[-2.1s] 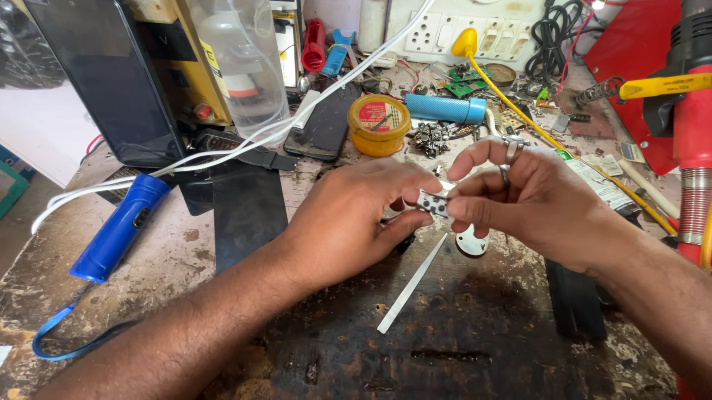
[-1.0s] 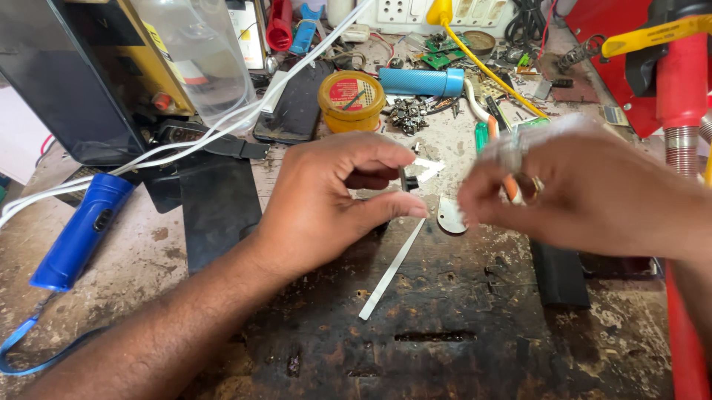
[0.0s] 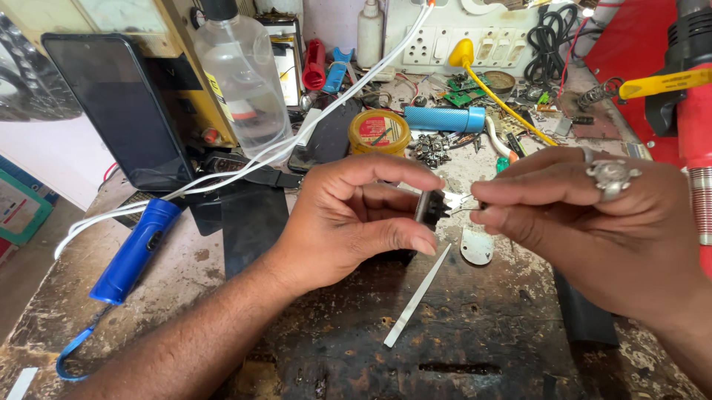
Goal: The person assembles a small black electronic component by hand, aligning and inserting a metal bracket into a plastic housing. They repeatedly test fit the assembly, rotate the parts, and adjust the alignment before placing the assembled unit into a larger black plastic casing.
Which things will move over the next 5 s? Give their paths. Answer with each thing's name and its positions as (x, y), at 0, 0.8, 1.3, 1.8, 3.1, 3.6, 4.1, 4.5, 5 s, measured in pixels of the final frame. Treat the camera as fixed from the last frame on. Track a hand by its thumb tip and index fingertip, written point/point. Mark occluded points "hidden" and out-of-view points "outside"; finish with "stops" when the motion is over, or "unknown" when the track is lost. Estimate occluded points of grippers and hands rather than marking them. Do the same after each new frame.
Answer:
small black and silver cutter piece: (431, 208) (434, 201) (438, 198) (441, 197) (447, 207) (448, 217) (447, 215) (457, 226) (461, 225)
small metal wire spring bracket: (468, 206) (455, 204) (455, 201) (457, 199) (465, 218) (457, 230) (454, 230) (461, 244) (455, 245)
left hand: (423, 239)/(432, 185) (431, 238)/(433, 186) (432, 236)/(434, 162) (440, 231)/(430, 138) (430, 231)/(426, 121) (434, 236)/(422, 110) (429, 227)/(412, 108) (438, 233)/(419, 104) (436, 220)/(414, 111)
right hand: (500, 218)/(488, 192) (485, 213)/(474, 191) (483, 210)/(470, 191) (477, 210)/(468, 192) (492, 198)/(466, 187) (482, 220)/(462, 201) (481, 214)/(465, 206) (495, 232)/(467, 204) (488, 241)/(457, 201)

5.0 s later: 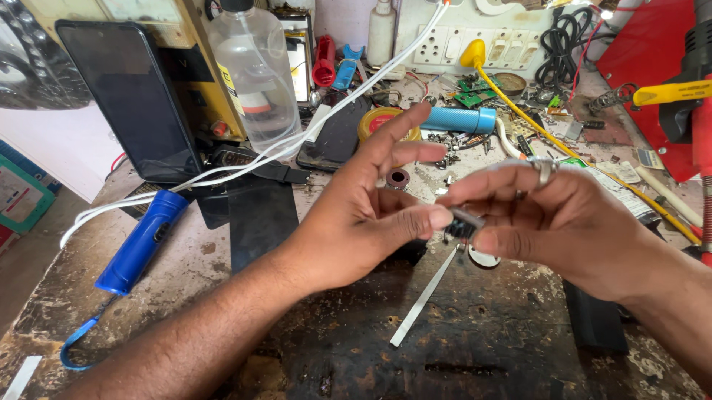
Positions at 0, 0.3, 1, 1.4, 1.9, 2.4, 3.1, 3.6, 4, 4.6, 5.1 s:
small black and silver cutter piece: (463, 223) (463, 202) (472, 193) (477, 196) (503, 195) (534, 212) (503, 210) (486, 200) (482, 200) (478, 193) (455, 189)
black plastic trimmer casing: (384, 251) (384, 251) (420, 213) (430, 219) (475, 233) (541, 258) (500, 244) (447, 229) (414, 229) (336, 316) (336, 316)
small metal wire spring bracket: (456, 243) (451, 212) hidden hidden hidden hidden hidden hidden (438, 240) hidden hidden
left hand: (438, 216)/(420, 107) (434, 259)/(424, 168) (439, 235)/(441, 173) (453, 245)/(449, 181) (487, 258)/(496, 173) (524, 281)/(525, 171) (484, 269)/(504, 187) (457, 250)/(483, 186) (412, 251)/(422, 197) (430, 265)/(434, 215) (413, 235)/(415, 229)
right hand: (489, 239)/(459, 199) (488, 210)/(462, 175) (497, 199)/(486, 151) (492, 211)/(488, 158) (519, 225)/(533, 157) (549, 252)/(563, 190) (544, 226)/(529, 190) (527, 209)/(519, 182) (503, 195)/(479, 192) (494, 192)/(477, 183) (471, 189)/(457, 181)

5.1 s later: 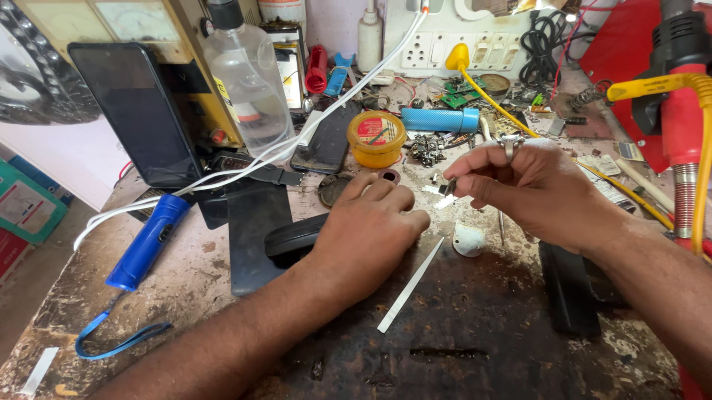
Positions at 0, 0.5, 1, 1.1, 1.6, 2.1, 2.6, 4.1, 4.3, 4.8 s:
small black and silver cutter piece: (449, 187) (471, 179) (559, 257) (560, 248) (561, 243) (589, 236) (589, 244) (588, 249) (587, 249) (594, 271)
small metal wire spring bracket: hidden (441, 192) hidden hidden hidden (566, 265) (560, 266) hidden hidden hidden
left hand: (410, 233)/(412, 227) (433, 196)/(436, 187) (564, 290)/(565, 251) (547, 278)/(549, 244) (548, 286)/(547, 274) (555, 285)/(561, 263) (556, 291)/(564, 258) (540, 300)/(574, 290) (544, 302)/(575, 294) (558, 320)/(576, 307)
right hand: (465, 186)/(452, 178) (484, 186)/(472, 181) (573, 245)/(557, 231) (582, 238)/(566, 229) (571, 238)/(560, 213) (588, 264)/(592, 190) (589, 275)/(598, 203) (596, 276)/(601, 209) (593, 275)/(601, 212) (598, 296)/(605, 233)

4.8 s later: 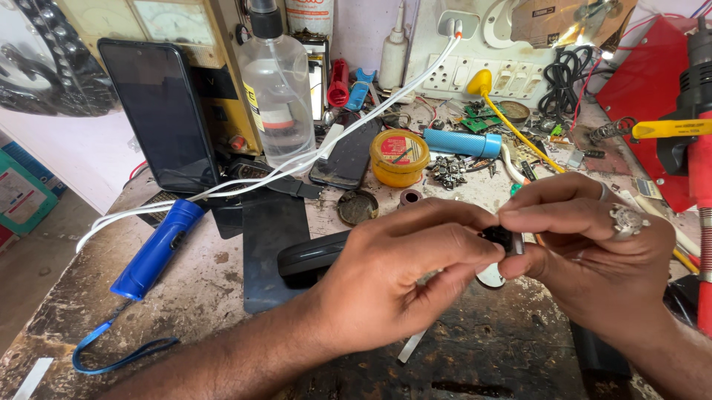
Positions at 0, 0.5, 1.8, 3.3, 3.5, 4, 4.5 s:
small black and silver cutter piece: (504, 239) (497, 238) (480, 218) (489, 242) (488, 246) (490, 250) (490, 258)
black plastic trimmer casing: (323, 254) (323, 254) (394, 237) (446, 264) (451, 258) (450, 265) (450, 273)
left hand: (475, 268)/(484, 256) (477, 254)/(477, 239) (412, 262)/(419, 210) (453, 257)/(475, 233) (466, 270)/(491, 237) (461, 298)/(492, 236) (483, 302)/(488, 212)
right hand: (512, 261)/(518, 217) (504, 246)/(511, 221) (492, 234)/(489, 234) (503, 264)/(505, 252) (503, 269)/(500, 254) (502, 276)/(503, 263) (511, 279)/(504, 263)

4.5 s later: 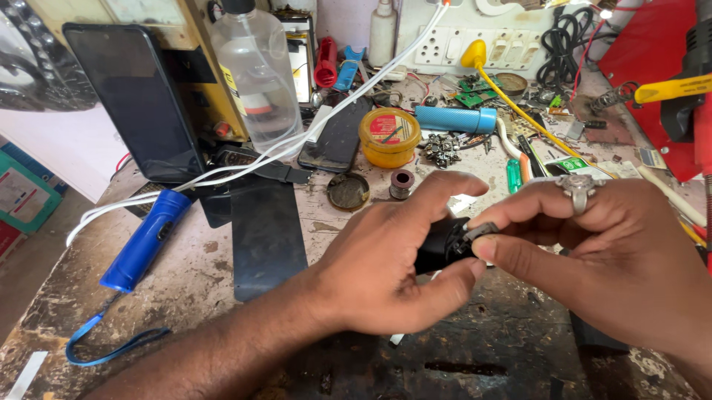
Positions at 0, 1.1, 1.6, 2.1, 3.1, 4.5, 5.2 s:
small black and silver cutter piece: (479, 232) (478, 256) (466, 249) (460, 228) (453, 233) (409, 166) (409, 168)
black plastic trimmer casing: (434, 247) (388, 264) (386, 259) (429, 243) (433, 243) (388, 186) (388, 190)
rounded metal blade plate: (483, 249) (483, 249) (483, 249) (483, 249) (483, 249) (478, 241) (489, 163)
left hand: (468, 274)/(472, 182) (453, 280)/(474, 172) (445, 276)/(463, 164) (446, 266)/(472, 148) (451, 249)/(494, 178) (411, 185)/(423, 154) (414, 188)/(424, 159)
right hand: (501, 252)/(494, 236) (500, 265)/(501, 246) (485, 258)/(487, 239) (478, 238)/(473, 218) (475, 228)/(473, 196) (474, 262)/(464, 216) (500, 176)/(482, 143)

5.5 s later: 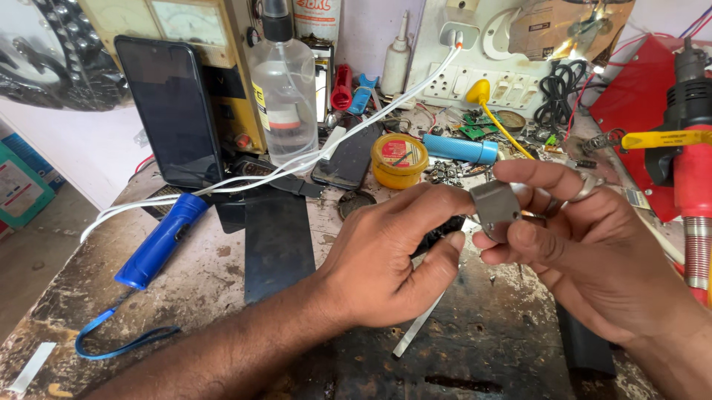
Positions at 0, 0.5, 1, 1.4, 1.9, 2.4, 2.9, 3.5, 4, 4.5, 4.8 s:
small black and silver cutter piece: (453, 223) (457, 225) (457, 218) (457, 213) (457, 206) (458, 207) (444, 221) (441, 228) (445, 227) stops
black plastic trimmer casing: (429, 238) (436, 238) (441, 233) (440, 233) (435, 223) (441, 219) (432, 229) (426, 233) (415, 237) hidden hidden
rounded metal blade plate: (495, 209) (480, 208) (467, 210) (468, 213) (504, 194) (475, 230) hidden hidden (466, 253) (473, 252) (472, 255)
left hand: (451, 245)/(461, 209) (456, 246)/(471, 207) (462, 249)/(471, 176) (457, 247)/(464, 177) (455, 231)/(463, 184) (458, 227)/(462, 190) (445, 245)/(424, 171) (457, 260)/(424, 177) (449, 259)/(433, 216) (432, 246)/(420, 224) (460, 239)/(461, 219)
right hand: (531, 229)/(505, 176) (495, 234)/(484, 191) (485, 241)/(489, 196) (485, 245)/(487, 201) (527, 200)/(511, 168) (476, 201)/(462, 192) (457, 228)/(445, 215) (455, 232)/(447, 226) (458, 231)/(453, 228) (458, 225)/(455, 223) (461, 222)/(454, 220)

